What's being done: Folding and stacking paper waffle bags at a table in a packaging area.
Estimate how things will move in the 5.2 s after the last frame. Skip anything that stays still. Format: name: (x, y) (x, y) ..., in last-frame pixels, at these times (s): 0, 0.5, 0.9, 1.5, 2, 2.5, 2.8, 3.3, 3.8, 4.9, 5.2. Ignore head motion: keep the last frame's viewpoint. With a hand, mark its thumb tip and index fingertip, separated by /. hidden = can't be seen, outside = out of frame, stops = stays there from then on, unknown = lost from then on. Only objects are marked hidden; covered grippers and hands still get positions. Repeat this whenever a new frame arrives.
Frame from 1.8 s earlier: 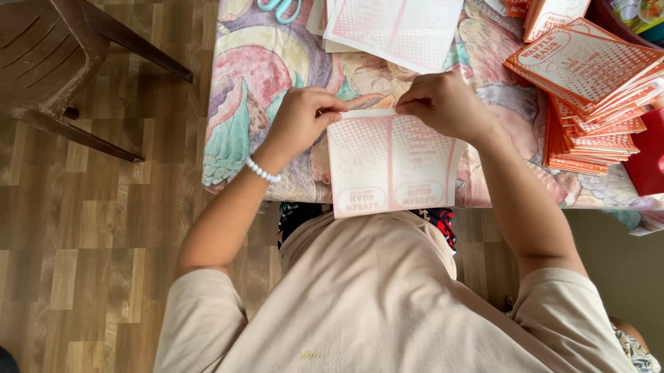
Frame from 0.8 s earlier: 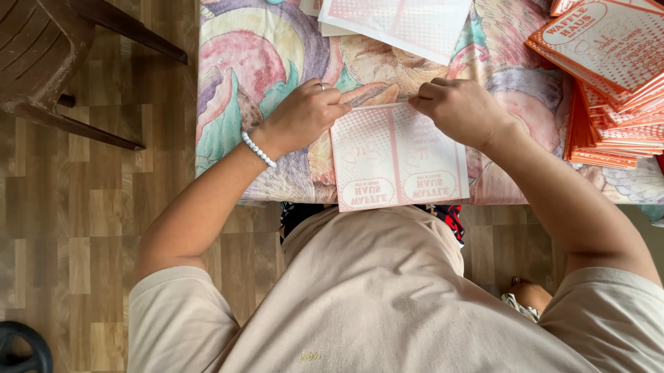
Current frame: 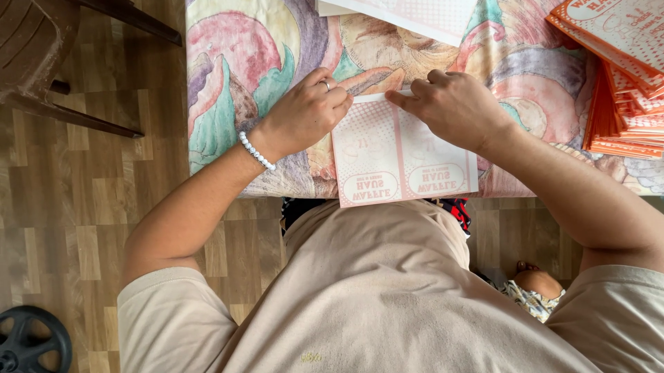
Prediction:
left hand: (341, 101)/(343, 105) (344, 96)/(345, 98) (339, 90)/(332, 106) (353, 122)/(376, 91) (365, 128)/(375, 91) (371, 120)/(385, 99) (379, 123)/(399, 87) (378, 117)/(399, 91) (393, 112)/(402, 94) (389, 109)/(414, 85) (393, 107)/(399, 88)
right hand: (420, 101)/(394, 97) (420, 99)/(376, 93) (423, 99)/(375, 94) (420, 97)/(381, 93) (416, 95)/(410, 92) (428, 97)/(405, 88) (439, 95)/(439, 93) (438, 99)/(416, 90) (467, 91)/(455, 86) (507, 94)/(476, 81) (532, 141)/(552, 106)

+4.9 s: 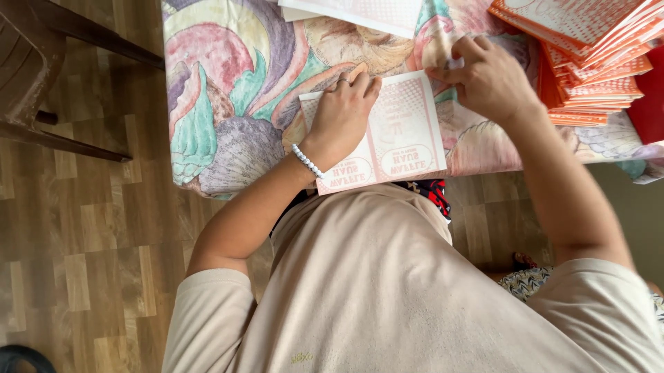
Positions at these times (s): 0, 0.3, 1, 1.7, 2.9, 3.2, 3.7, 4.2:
orange and white printed paper waffle bag: (371, 133) (375, 134) (351, 90) (368, 115) (377, 169) (375, 158) (382, 145) (379, 136)
left hand: (356, 102)/(375, 78) (361, 102)/(365, 85) (297, 101)/(297, 78) (304, 130)/(311, 118) (309, 142)/(321, 122) (320, 142)/(324, 134) (319, 172)/(319, 163) (332, 115)/(331, 97)
right hand: (460, 80)/(431, 71) (485, 117)/(494, 82) (375, 91)/(394, 60) (389, 108)/(409, 91) (361, 143)/(370, 67) (364, 143)/(384, 61) (397, 90)/(387, 73) (344, 89)/(336, 73)

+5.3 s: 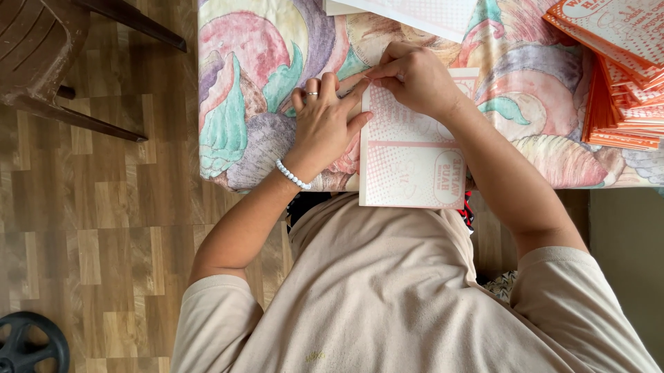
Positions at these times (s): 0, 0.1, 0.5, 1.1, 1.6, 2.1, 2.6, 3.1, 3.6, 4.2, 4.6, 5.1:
left hand: (371, 114)/(367, 85) (372, 112)/(365, 86) (363, 75)/(372, 69) (371, 70)/(371, 75) (364, 90)/(374, 78) (363, 97)/(377, 75) (364, 96)/(375, 71) (370, 108)/(386, 73) (389, 111)/(394, 74) (388, 113)/(394, 72) (372, 108)/(381, 80) (376, 127)/(377, 83)
right hand: (379, 77)/(367, 74) (378, 77)/(368, 75) (375, 75)/(368, 75) (390, 70)/(376, 79) (413, 82)/(409, 77) (427, 84)/(425, 91) (417, 91)/(398, 81) (425, 86)/(412, 77) (434, 86)/(413, 69) (421, 83)/(424, 82) stops

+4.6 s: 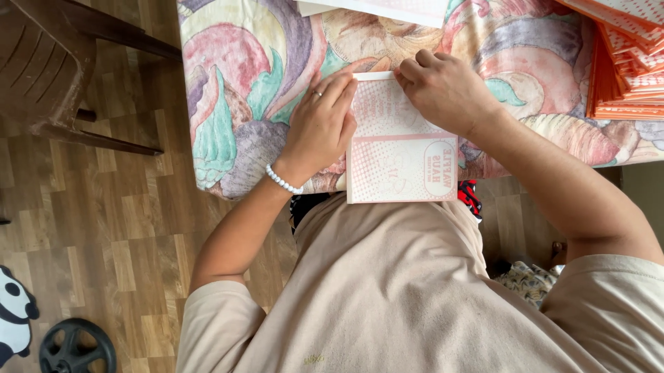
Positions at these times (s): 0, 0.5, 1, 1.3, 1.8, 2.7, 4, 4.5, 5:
orange and white printed paper waffle bag: (403, 136) (402, 135) (403, 134) (403, 134) (403, 134) (405, 136) (424, 123) (421, 146) (414, 209)
left hand: (351, 109)/(358, 79) (360, 127)/(356, 82) (367, 111)/(371, 64) (371, 108)/(368, 73) (378, 106)/(385, 68) (380, 102)/(388, 74) (355, 131)/(361, 122) (350, 132)/(353, 130) (377, 139)/(397, 143)
right hand: (403, 79)/(408, 77) (406, 79)/(409, 77) (411, 77)/(405, 72) (428, 75)/(430, 78) (433, 77)/(435, 82) (474, 71)/(458, 70) (452, 104)/(472, 89) (475, 137)/(493, 94) (422, 172)/(410, 69)

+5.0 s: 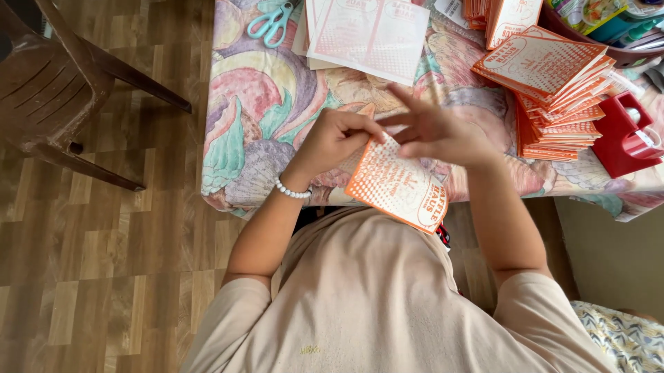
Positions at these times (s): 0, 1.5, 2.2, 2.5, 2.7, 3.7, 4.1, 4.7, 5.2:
orange and white printed paper waffle bag: (397, 185) (385, 166) (378, 165) (377, 162) (384, 160) (384, 156) (391, 167) (389, 171) (394, 175)
left hand: (370, 131)/(386, 130) (363, 152)/(356, 131) (354, 140)/(350, 111) (366, 126)/(373, 90) (370, 125)/(372, 86) (352, 131)/(361, 103) (352, 140)/(368, 123) (361, 150)/(354, 118) (371, 157)/(372, 138)
right hand: (403, 158)/(394, 87) (393, 139)/(405, 131) (394, 173)/(415, 162) (402, 185)/(407, 187) (406, 189)/(414, 183) (402, 173)/(403, 144) (418, 178)/(430, 146) (421, 158)/(427, 148) (430, 150)/(447, 128)

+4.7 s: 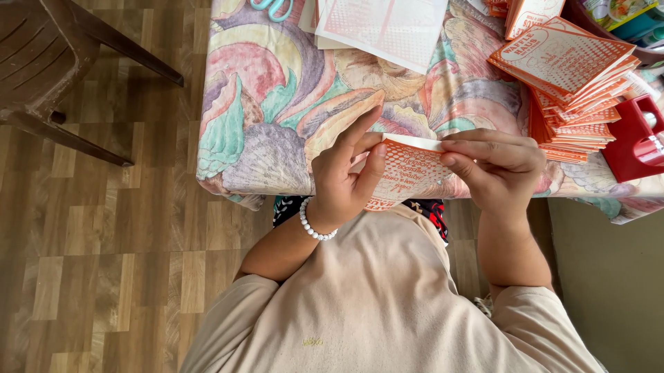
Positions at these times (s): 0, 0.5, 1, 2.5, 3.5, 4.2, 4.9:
orange and white printed paper waffle bag: (407, 169) (412, 174) (412, 179) (397, 114) (391, 113) stops
left hand: (379, 146)/(375, 110) (390, 154)/(393, 133) (384, 142)/(392, 137) (365, 136)/(376, 113) (362, 149)/(355, 120) stops
right hand: (441, 156)/(448, 146) (450, 148)/(473, 126) (453, 153)/(470, 119) (382, 139)/(383, 140) (391, 142)/(393, 146) (383, 104)/(372, 90) (409, 138)/(393, 134)

